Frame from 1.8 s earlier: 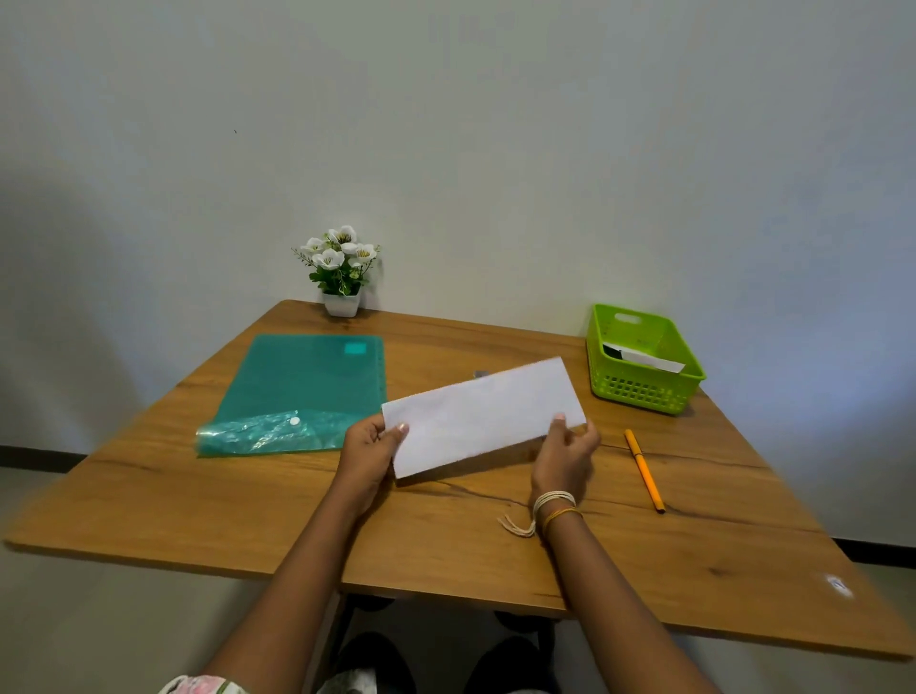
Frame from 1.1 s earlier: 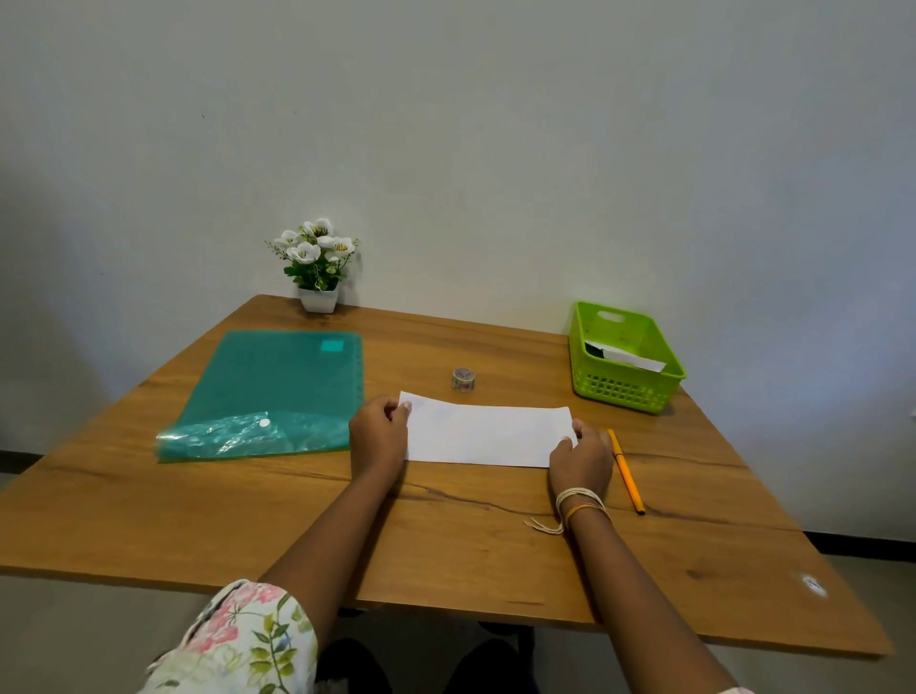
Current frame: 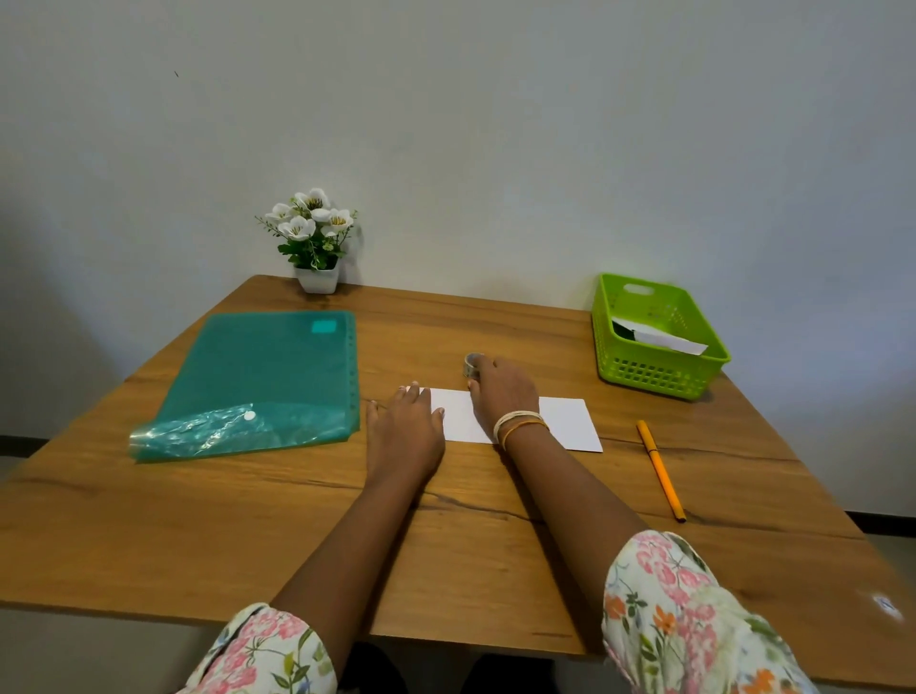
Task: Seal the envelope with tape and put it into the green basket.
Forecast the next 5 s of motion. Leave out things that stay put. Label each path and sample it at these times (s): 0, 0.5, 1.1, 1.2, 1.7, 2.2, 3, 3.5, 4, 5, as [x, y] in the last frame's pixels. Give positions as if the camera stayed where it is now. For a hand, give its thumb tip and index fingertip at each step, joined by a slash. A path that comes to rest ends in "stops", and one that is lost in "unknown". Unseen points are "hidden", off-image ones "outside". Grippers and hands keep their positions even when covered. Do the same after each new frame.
small patterned tape roll: [474, 365] [499, 395] [483, 390] [474, 398] [470, 410] [472, 416] [461, 372] [471, 368] stops
pink piece of tape: hidden hidden hidden hidden hidden hidden [509, 398] [507, 397] [523, 394] [587, 425]
left hand: [436, 405]/[422, 383] [435, 404]/[422, 384] [474, 407]/[478, 388] [464, 404]/[476, 382] [453, 407]/[468, 399] [462, 409]/[472, 404] [449, 366]/[457, 375] [462, 359]/[449, 341] [515, 421]/[500, 394] [517, 422]/[500, 399]
right hand: [472, 376]/[472, 356] [502, 418]/[501, 403] [492, 417]/[482, 406] [504, 413]/[493, 407] [478, 418]/[474, 396] [490, 403]/[485, 400] [519, 392]/[516, 399] [518, 392]/[514, 398] [532, 395]/[527, 393] [586, 436]/[591, 435]

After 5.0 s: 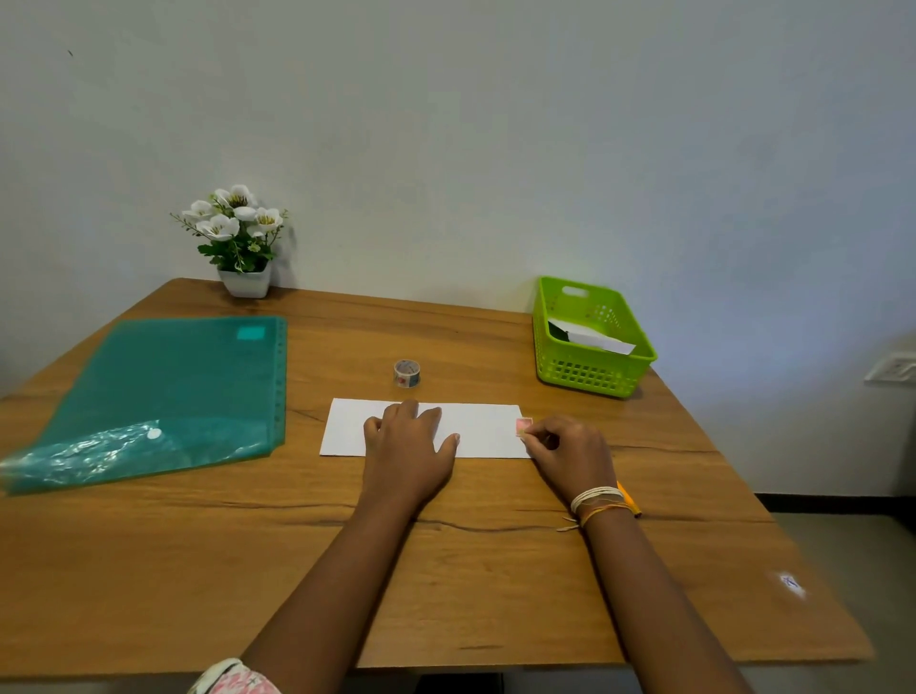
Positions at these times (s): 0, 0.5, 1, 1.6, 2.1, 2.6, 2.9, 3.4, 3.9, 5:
pink piece of tape: [524, 426] [500, 430] [468, 446] [469, 426] [517, 413] [511, 412] stops
left hand: [453, 427]/[437, 404] [456, 416]/[462, 395] [462, 435]/[469, 435] [463, 426]/[468, 418] [465, 440]/[470, 425] stops
right hand: [523, 438]/[528, 436] [507, 434]/[511, 433] [481, 452]/[478, 448] [477, 429]/[477, 428] [524, 416]/[529, 410] [518, 413]/[520, 416] [513, 415]/[517, 418] [510, 414]/[515, 417] [521, 419]/[521, 417] [497, 431]/[503, 404]

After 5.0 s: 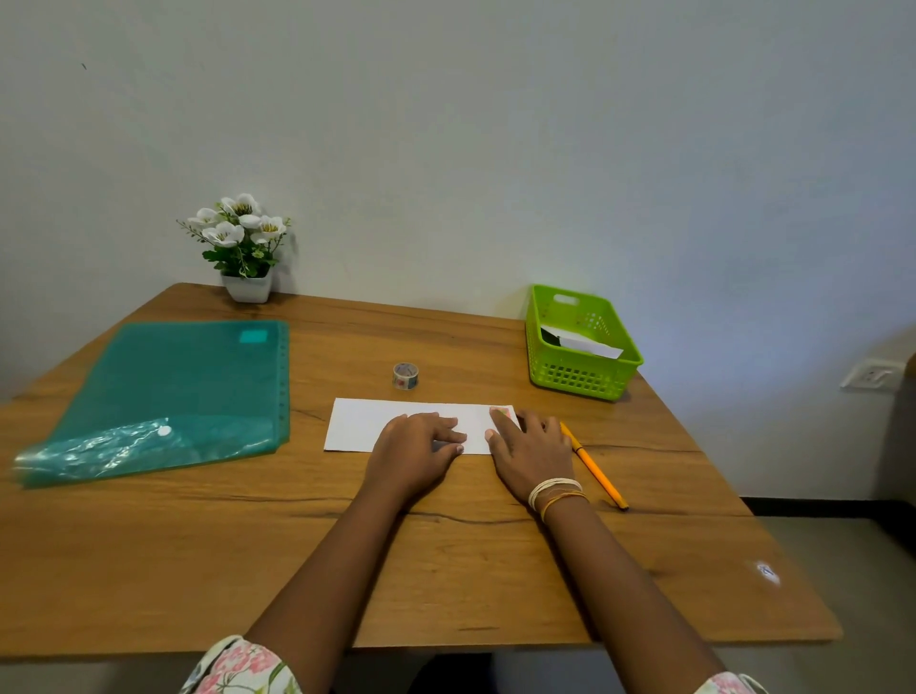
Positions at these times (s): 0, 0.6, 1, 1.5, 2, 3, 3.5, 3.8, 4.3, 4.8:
white envelope: [424, 428] [424, 428] [429, 440] [441, 450] [447, 442] [577, 310] [584, 328] [582, 333] [585, 340] [585, 340]
pink piece of tape: [501, 414] [502, 413] [482, 395] [475, 393] [437, 376] [552, 269] hidden hidden hidden hidden
left hand: [461, 439]/[465, 429] [461, 440]/[465, 429] [460, 434]/[462, 421] [461, 456]/[405, 426] [440, 429]/[421, 434] [570, 353]/[566, 350] [568, 328]/[562, 325] [571, 339]/[565, 326] [514, 416]/[527, 412] [413, 399]/[412, 384]
right hand: [492, 431]/[498, 405] [492, 449]/[511, 442] [494, 438]/[510, 410] [494, 438]/[506, 409] [488, 449]/[509, 423] [606, 358]/[595, 327] [609, 324]/[619, 317] [600, 339]/[610, 342] [572, 436]/[600, 436] [494, 416]/[503, 417]

